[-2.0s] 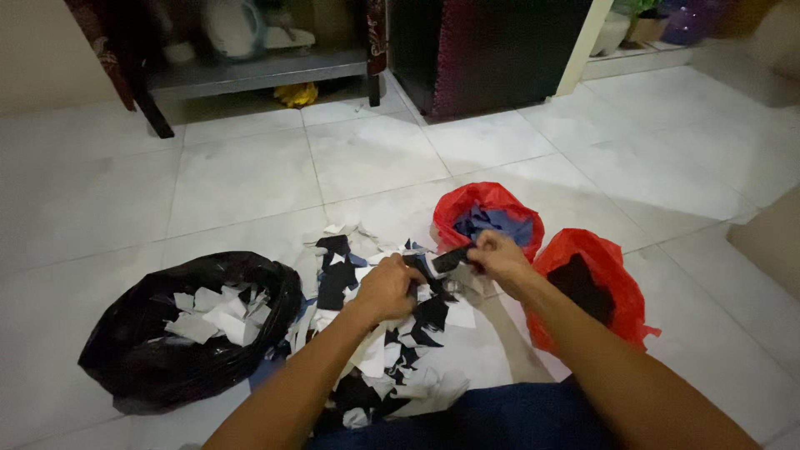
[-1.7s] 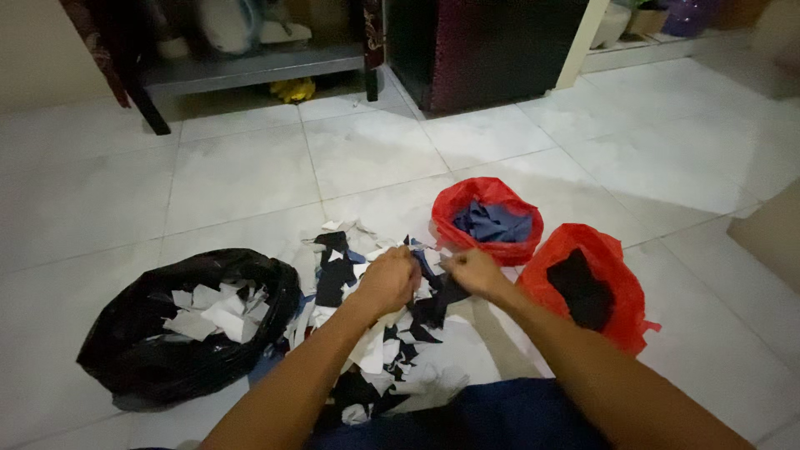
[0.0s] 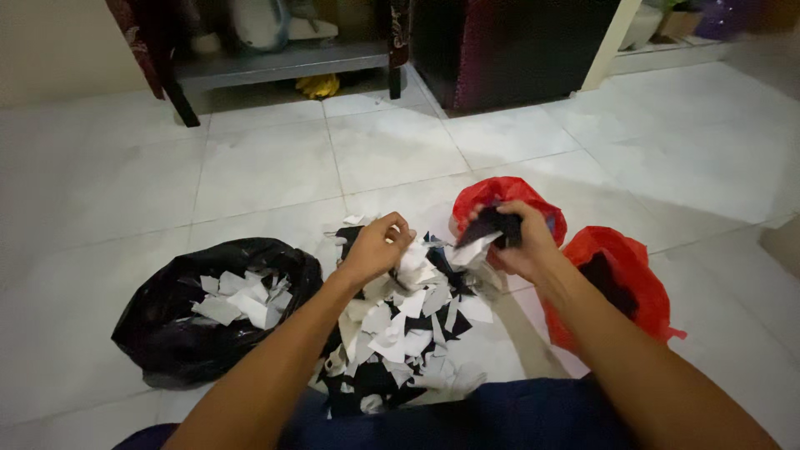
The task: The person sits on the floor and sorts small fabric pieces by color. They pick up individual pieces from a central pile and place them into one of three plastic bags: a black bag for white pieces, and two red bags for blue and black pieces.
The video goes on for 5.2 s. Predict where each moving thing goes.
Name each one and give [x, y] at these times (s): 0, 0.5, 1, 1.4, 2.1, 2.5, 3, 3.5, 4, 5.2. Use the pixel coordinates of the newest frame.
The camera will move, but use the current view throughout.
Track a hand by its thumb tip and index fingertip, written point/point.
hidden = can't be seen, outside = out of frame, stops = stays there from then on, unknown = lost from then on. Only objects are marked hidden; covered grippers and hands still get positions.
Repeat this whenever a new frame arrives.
bunch of black fabric scraps: [492, 229] [484, 230] [486, 225] [447, 247] [454, 260] [444, 256] [430, 249] [406, 233] [403, 220] [382, 241]
bunch of black fabric scraps: hidden hidden hidden hidden hidden hidden [349, 265] [315, 264] [342, 239] [329, 245]
left hand: [412, 236]/[404, 240] [385, 282]/[387, 255] [394, 303]/[378, 302] [399, 298]/[387, 284] [349, 282]/[346, 294] [342, 325]/[357, 313] [355, 283]/[331, 274] [321, 237]/[314, 239] [346, 237]/[341, 248] [336, 253]/[333, 255]
right hand: [501, 206]/[483, 205] [488, 208]/[480, 202] [494, 202]/[460, 195] [443, 222]/[425, 230] [448, 246]/[446, 248] [397, 340]/[410, 318] [423, 263]/[424, 265] [422, 243]/[399, 232] [381, 213]/[397, 232] [367, 230]/[367, 241]

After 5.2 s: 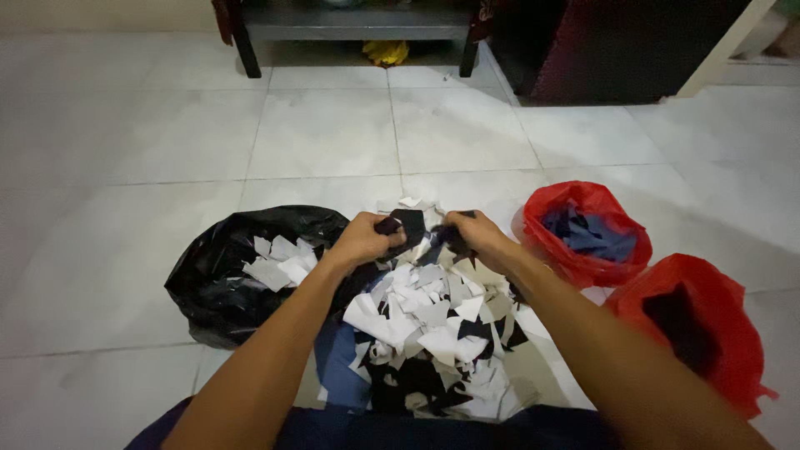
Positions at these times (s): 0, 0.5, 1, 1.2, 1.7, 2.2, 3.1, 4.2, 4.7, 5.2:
bunch of black fabric scraps: [458, 234] [459, 215] [422, 206] [440, 207] [498, 243] [501, 313] [454, 389] [504, 288] [477, 335] [452, 341]
bunch of black fabric scraps: [398, 229] [386, 223] [386, 222] [388, 222] [423, 256] [424, 264] [426, 279] [400, 362] [401, 325] [406, 298]
left hand: [405, 238]/[398, 239] [394, 227]/[389, 226] [399, 223]/[395, 225] [399, 222]/[394, 223] [438, 263]/[432, 260] [434, 355]/[431, 337] [439, 293]/[425, 287] [396, 387]/[387, 350] [405, 330]/[399, 318] [414, 290]/[410, 285]
right hand: [443, 220]/[440, 231] [435, 207]/[440, 212] [415, 206]/[422, 208] [437, 194]/[440, 197] [491, 229]/[488, 232] [473, 315]/[486, 319] [466, 412]/[449, 390] [494, 268]/[492, 264] [453, 316]/[453, 314] [416, 328]/[426, 328]

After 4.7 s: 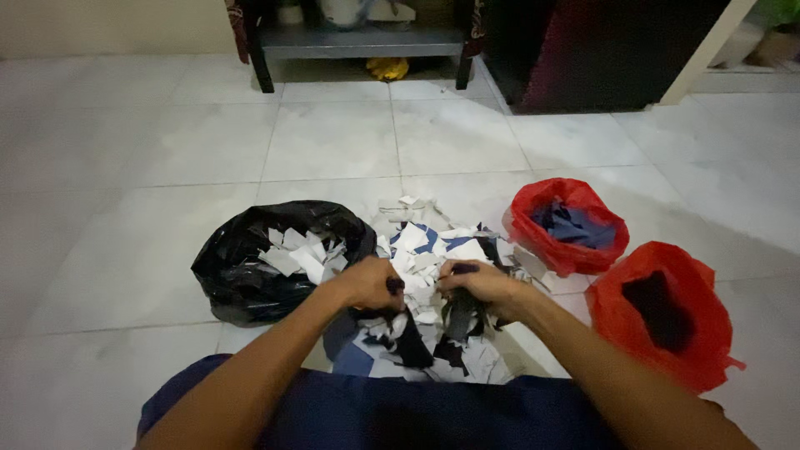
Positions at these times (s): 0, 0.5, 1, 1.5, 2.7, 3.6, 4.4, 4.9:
bunch of black fabric scraps: [461, 304] [440, 313] [470, 255] [469, 282] [517, 276] [501, 269] stops
bunch of black fabric scraps: [395, 300] [399, 274] [375, 262] hidden [381, 273] [365, 249] [393, 307] [402, 308]
left hand: [398, 304]/[394, 295] [405, 265]/[403, 262] [379, 273]/[377, 260] [428, 375]/[447, 330] [387, 280]/[386, 257] [362, 222]/[374, 226] [394, 317]/[393, 303] [413, 299]/[410, 293]
right hand: [440, 287]/[440, 287] [408, 300]/[417, 303] [464, 252]/[461, 247] [463, 253]/[453, 257] [496, 253]/[497, 255] [486, 245]/[485, 246] [488, 239]/[480, 243] [484, 233]/[473, 242]

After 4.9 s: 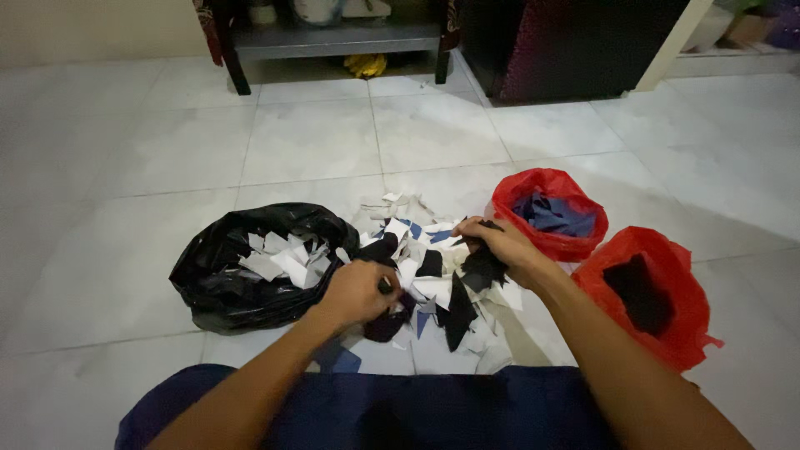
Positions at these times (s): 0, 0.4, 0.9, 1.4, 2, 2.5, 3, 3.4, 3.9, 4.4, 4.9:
bunch of black fabric scraps: [484, 260] [474, 247] [533, 228] [598, 231] [688, 263] [659, 290] hidden hidden hidden hidden hidden
bunch of black fabric scraps: [386, 306] [423, 233] [490, 205] [562, 203] [654, 242] [635, 280] hidden hidden hidden hidden hidden
bunch of black fabric strips: [456, 312] [456, 312] [456, 312] [456, 312] [456, 312] [456, 312] [456, 312] [456, 312] [456, 312] [461, 314] [461, 253]
left hand: [395, 297]/[393, 291] [422, 231]/[419, 230] [492, 199]/[482, 203] [563, 198]/[555, 206] [677, 233]/[654, 231] [683, 218]/[656, 205] [578, 214]/[568, 208] [492, 211]/[491, 203] [422, 239]/[423, 234] [400, 264]/[402, 255] [430, 294]/[429, 275]
right hand: [462, 228]/[453, 238] [475, 230]/[464, 224] [539, 225]/[536, 214] [605, 232]/[602, 224] [700, 266]/[686, 250] [722, 266]/[710, 246] [634, 253]/[623, 237] [531, 244]/[521, 225] [471, 271]/[464, 261] [466, 301]/[474, 284] [471, 249]/[472, 250]

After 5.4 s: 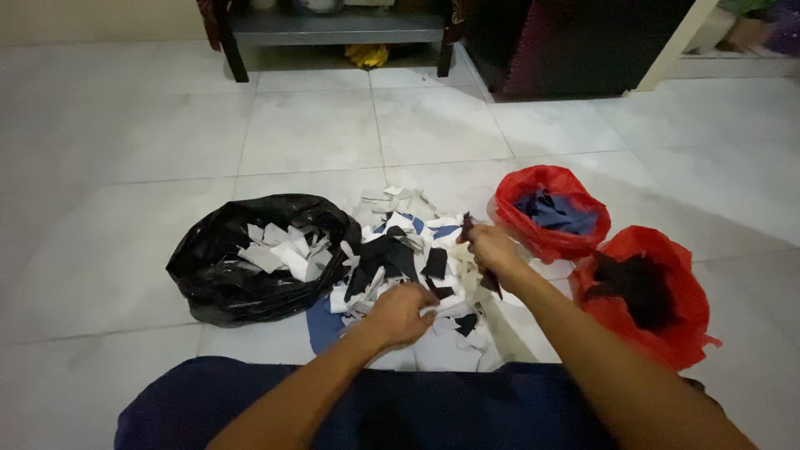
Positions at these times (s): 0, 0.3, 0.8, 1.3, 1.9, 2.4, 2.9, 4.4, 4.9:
bunch of black fabric strips: [476, 250] [441, 251] [415, 243] [413, 261] [431, 221] [420, 230] [421, 233] [436, 208] [444, 233]
bunch of black fabric strips: hidden [401, 252] [378, 235] [355, 210] [343, 231] [374, 236] [379, 242] [341, 221] [362, 262]
left hand: [431, 315]/[434, 304] [404, 262]/[403, 255] [377, 218]/[369, 215] [356, 193]/[347, 191] [339, 206]/[346, 212] [394, 238]/[394, 224] [395, 246]/[401, 241] [350, 210]/[361, 203] [361, 286]/[368, 264]
right hand: [471, 238]/[461, 241] [435, 253]/[444, 238] [410, 254]/[417, 240] [410, 269]/[413, 257] [417, 230]/[421, 236] [407, 241]/[410, 240] [408, 242]/[409, 240] [428, 205]/[435, 217] [429, 212]/[432, 224]

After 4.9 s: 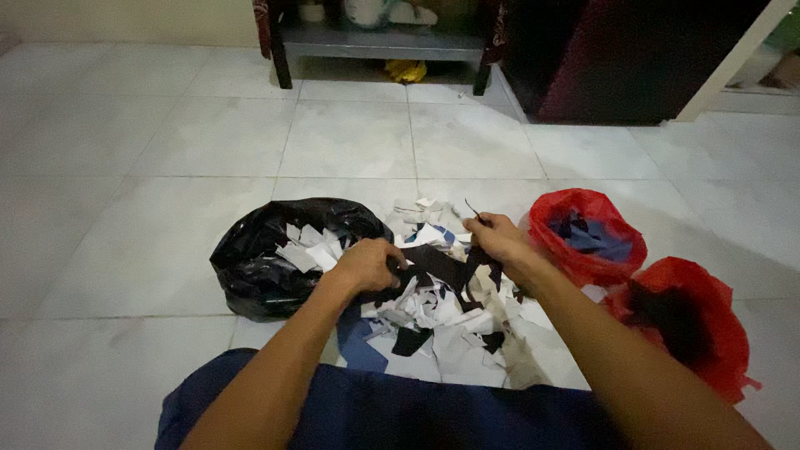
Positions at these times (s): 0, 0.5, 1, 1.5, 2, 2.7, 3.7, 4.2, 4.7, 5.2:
bunch of black fabric strips: [480, 244] [468, 243] [444, 274] [481, 252] [487, 251] [493, 250] [581, 238] [705, 265] [733, 299] [664, 328]
bunch of black fabric strips: [395, 266] [395, 243] [397, 226] [393, 231] [422, 257] [431, 257] [515, 238] [634, 252] [685, 285] [652, 315]
left hand: [392, 289]/[400, 269] [409, 249]/[406, 244] [405, 209]/[407, 216] [393, 209]/[392, 216] [408, 224]/[416, 234] [421, 247]/[417, 240] [530, 203]/[523, 198] [651, 218]/[642, 213] [702, 254]/[687, 250] [674, 319]/[666, 311]
right hand: [465, 222]/[466, 235] [452, 253]/[448, 246] [427, 284]/[438, 285] [469, 227]/[468, 237] [477, 238]/[482, 240] [486, 224]/[469, 234] [597, 210]/[583, 216] [718, 246]/[715, 237] [746, 288]/[734, 278] [672, 339]/[660, 318]

